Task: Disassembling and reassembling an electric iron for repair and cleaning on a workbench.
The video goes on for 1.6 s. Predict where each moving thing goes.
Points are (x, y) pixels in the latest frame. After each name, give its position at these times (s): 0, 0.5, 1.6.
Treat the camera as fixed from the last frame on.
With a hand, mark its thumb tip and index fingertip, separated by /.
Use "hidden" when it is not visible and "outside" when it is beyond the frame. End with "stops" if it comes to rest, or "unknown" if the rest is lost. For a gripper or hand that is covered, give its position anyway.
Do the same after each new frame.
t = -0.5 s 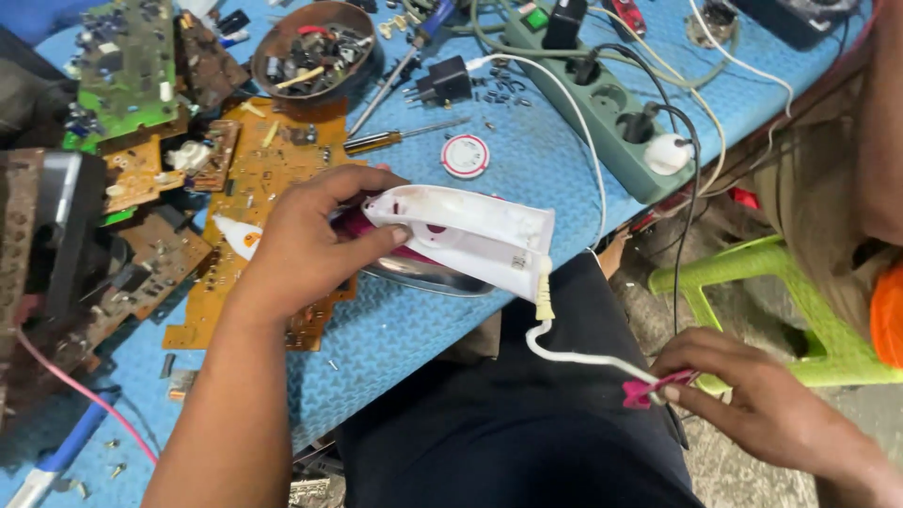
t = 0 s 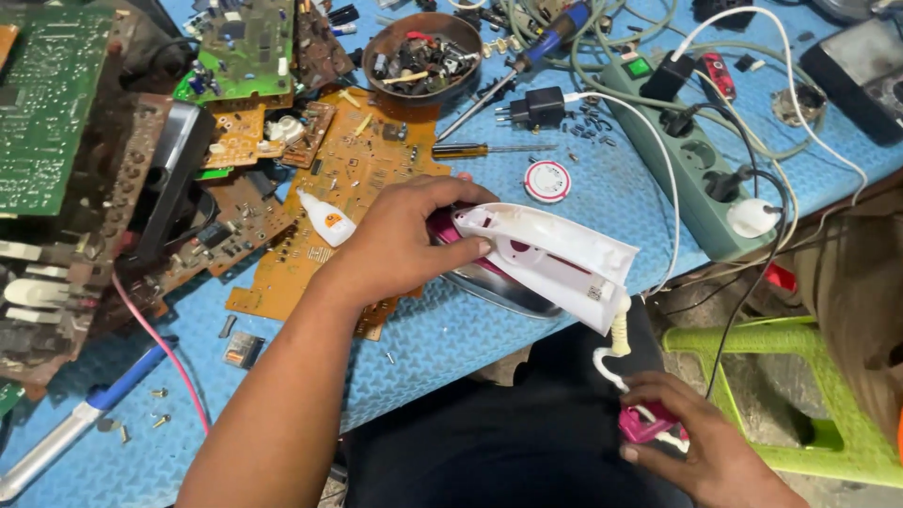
pink plastic iron end cover: (646, 422) (677, 377) (780, 356)
right hand: (624, 451)/(626, 405) (630, 392)/(668, 318) (611, 336)/(644, 238)

